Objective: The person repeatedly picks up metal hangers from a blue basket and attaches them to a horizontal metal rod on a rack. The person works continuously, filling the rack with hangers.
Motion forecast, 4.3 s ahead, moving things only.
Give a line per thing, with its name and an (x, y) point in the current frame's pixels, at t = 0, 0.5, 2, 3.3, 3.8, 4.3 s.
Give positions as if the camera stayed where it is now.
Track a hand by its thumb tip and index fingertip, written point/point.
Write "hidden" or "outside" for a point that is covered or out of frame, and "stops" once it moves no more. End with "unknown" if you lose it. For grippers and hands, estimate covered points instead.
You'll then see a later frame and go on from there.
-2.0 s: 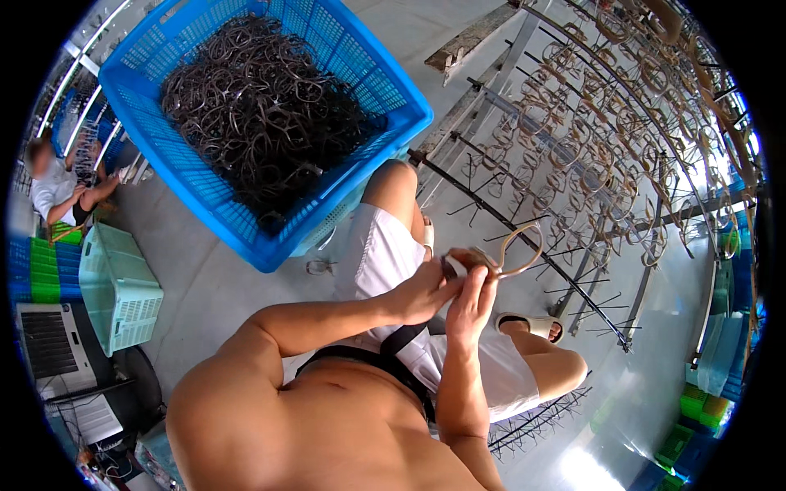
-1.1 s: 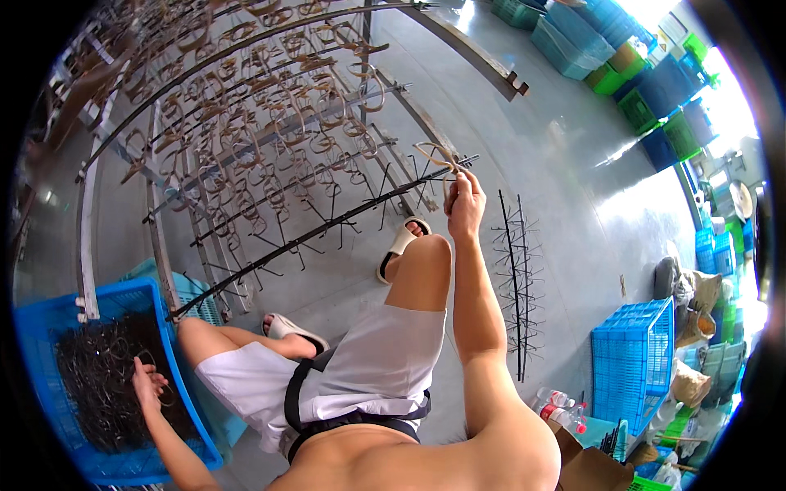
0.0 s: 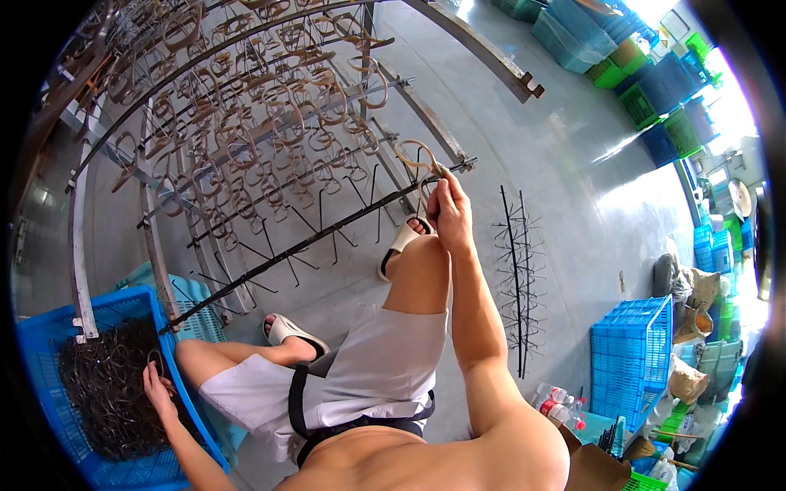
brown eyeglass frame: (156, 368) (146, 366) (166, 358) (380, 180) (375, 184) (371, 188)
left hand: (150, 365)/(154, 361) (142, 365)/(144, 359) (168, 359)/(173, 350) (150, 348)/(149, 346) stops
right hand: (442, 181)/(433, 169) (436, 181)/(429, 168) (405, 214)/(423, 196) (407, 189)/(402, 184) (402, 191)/(394, 188) (396, 195)/(385, 196)

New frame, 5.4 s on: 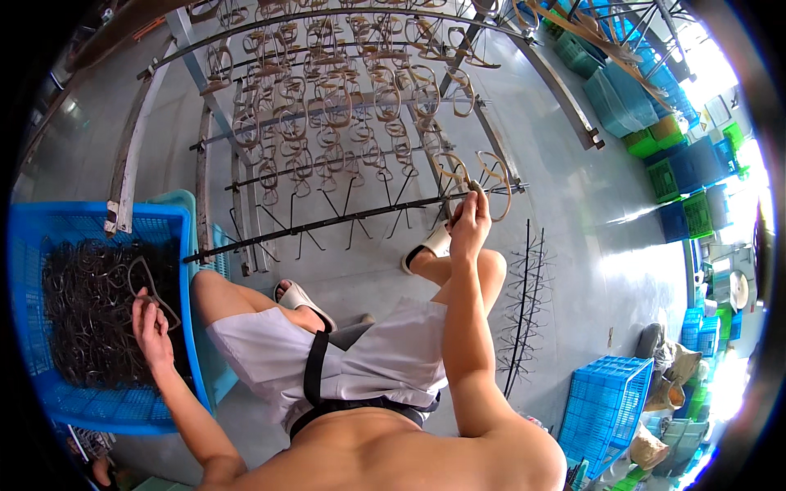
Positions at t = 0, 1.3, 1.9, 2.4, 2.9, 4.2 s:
brown eyeglass frame: (152, 292) (304, 296) (308, 252) (413, 191) (407, 198) (405, 193)
left hand: (149, 307)/(143, 292) (303, 332)/(302, 303) (315, 290)/(318, 279) (175, 306)/(165, 304) (149, 318)/(138, 310) (154, 295)/(159, 299)
right hand: (472, 194)/(465, 190) (469, 198)/(462, 198) (335, 298)/(334, 273) (427, 209)/(427, 201) (424, 215)/(420, 206) (419, 214)/(414, 206)

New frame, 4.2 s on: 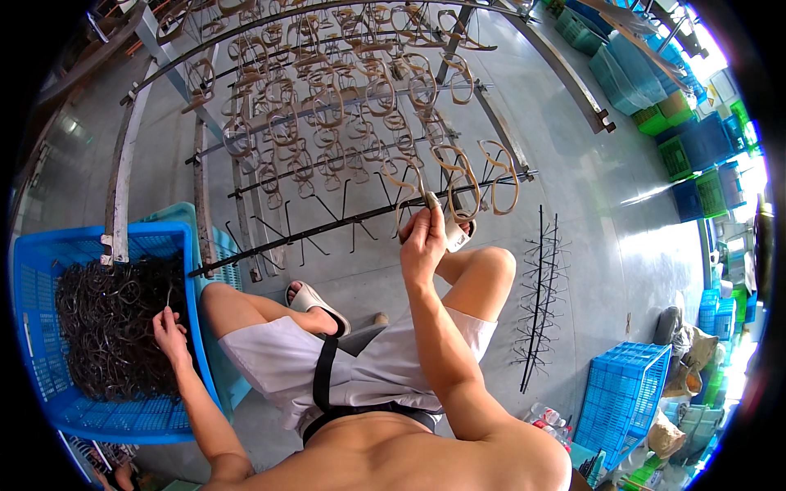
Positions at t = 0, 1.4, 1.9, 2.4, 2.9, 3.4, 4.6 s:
brown eyeglass frame: (405, 190) (405, 188) (402, 191) (402, 190) (393, 201) (400, 194) (404, 200)
brown eyeglass frame: (171, 307) (172, 297) (185, 292) (181, 306) (293, 328) (470, 224) (352, 205)
left hand: (164, 307)/(170, 310) (157, 330)/(162, 324) (166, 323)/(172, 317) (162, 345)/(170, 336) (229, 305)/(256, 303) (409, 214)/(395, 202) (170, 307)/(171, 302)
right hand: (422, 210)/(417, 201) (427, 206)/(416, 204) (403, 208)/(405, 207) (416, 212)/(412, 209) (333, 315)/(325, 314) (495, 255)/(474, 237) (369, 218)/(369, 204)

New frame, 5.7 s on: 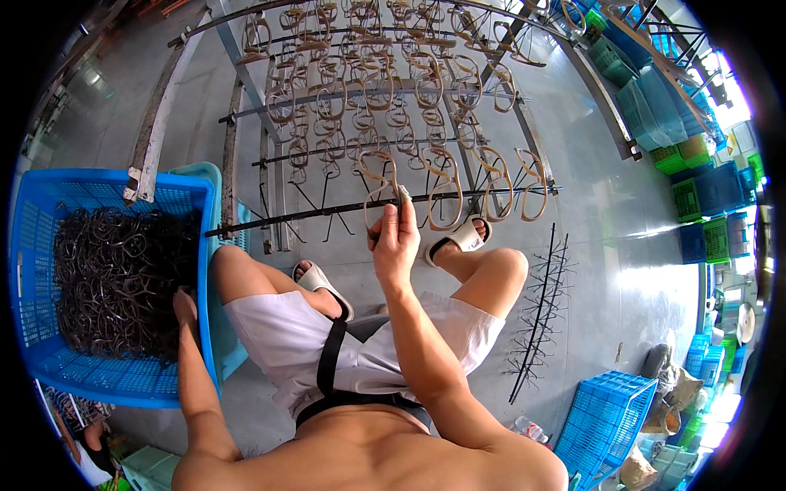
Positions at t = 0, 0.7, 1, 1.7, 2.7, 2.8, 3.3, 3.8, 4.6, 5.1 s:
brown eyeglass frame: hidden hidden (179, 283) (365, 184) (328, 195) (327, 195) (321, 199) (306, 199) (320, 203) (320, 203)
brown eyeglass frame: hidden hidden hidden hidden (179, 289) (179, 288) (185, 300) (188, 299) (231, 317) (270, 213)
brown eyeglass frame: hidden hidden hidden hidden (179, 289) (179, 288) (185, 300) (188, 299) (210, 290) (191, 297)
left hand: (189, 291)/(186, 289) (152, 287)/(147, 286) (155, 283)/(164, 281) (185, 320)/(176, 307) (178, 298)/(171, 285) (179, 299)/(171, 285) (180, 292)/(172, 282) (180, 287)/(174, 278) (216, 314)/(201, 298) (171, 301)/(168, 289)
right hand: (387, 206)/(390, 190) (381, 206)/(386, 196) (329, 254)/(350, 225) (383, 219)/(377, 209) (348, 221)/(346, 208) (347, 221)/(345, 208) (333, 224)/(332, 211) (315, 229)/(309, 227) (262, 288)/(268, 247) (279, 236)/(288, 224)

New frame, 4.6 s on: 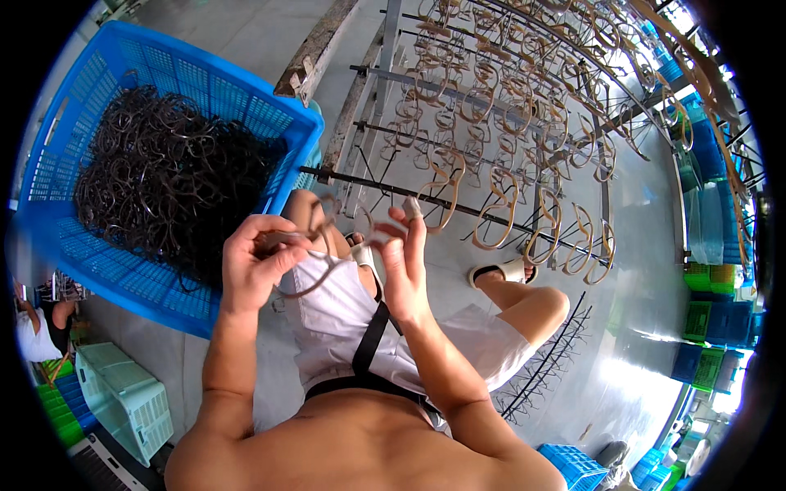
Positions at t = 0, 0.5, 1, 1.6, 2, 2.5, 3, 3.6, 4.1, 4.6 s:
brown eyeglass frame: (317, 264) (387, 178) (383, 182) (379, 175) (367, 171) (363, 174) (368, 178) hidden hidden (448, 216)
brown eyeglass frame: (305, 227) (268, 224) (257, 213) (264, 211) (266, 206) (281, 208) (286, 217) (324, 241) (581, 246) (613, 253)
left hand: (300, 254)/(289, 230) (242, 219)/(243, 204) (229, 225)/(225, 221) (241, 227)/(236, 220) (245, 225)/(241, 218) (245, 224)/(243, 212) (247, 224)/(252, 210) (287, 255)/(291, 241) (232, 224)/(224, 216) (197, 221)/(197, 221)
right hand: (365, 248)/(384, 210) (388, 203)/(399, 196) (388, 198)/(388, 196) (385, 194)/(384, 189) (364, 191)/(363, 186) (361, 191)/(363, 182) (367, 198)/(379, 181) (368, 265)/(361, 267) (578, 289)/(566, 286) (616, 278)/(615, 272)

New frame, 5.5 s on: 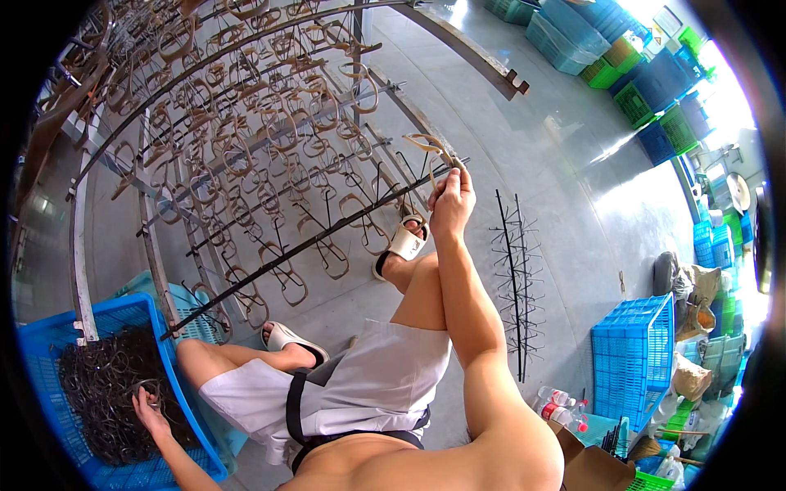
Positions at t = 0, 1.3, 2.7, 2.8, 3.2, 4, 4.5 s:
bunch of brown eyeglass frames: (147, 393) (152, 388) (139, 378) (139, 380) (141, 376) (207, 378) (250, 393)
brown eyeglass frame: hidden hidden hidden hidden hidden (198, 352) (381, 224)
left hand: (139, 388)/(140, 387) (145, 379)/(145, 376) (112, 396)/(115, 390) (111, 397)/(114, 392) (110, 388)/(114, 383) (178, 383)/(184, 377) (231, 374)/(224, 358)
right hand: (455, 170)/(446, 166) (452, 175)/(445, 171) (446, 167)/(438, 166) (442, 166)/(435, 166) (453, 167)/(446, 163) (245, 335)/(247, 308) (381, 228)/(379, 218)

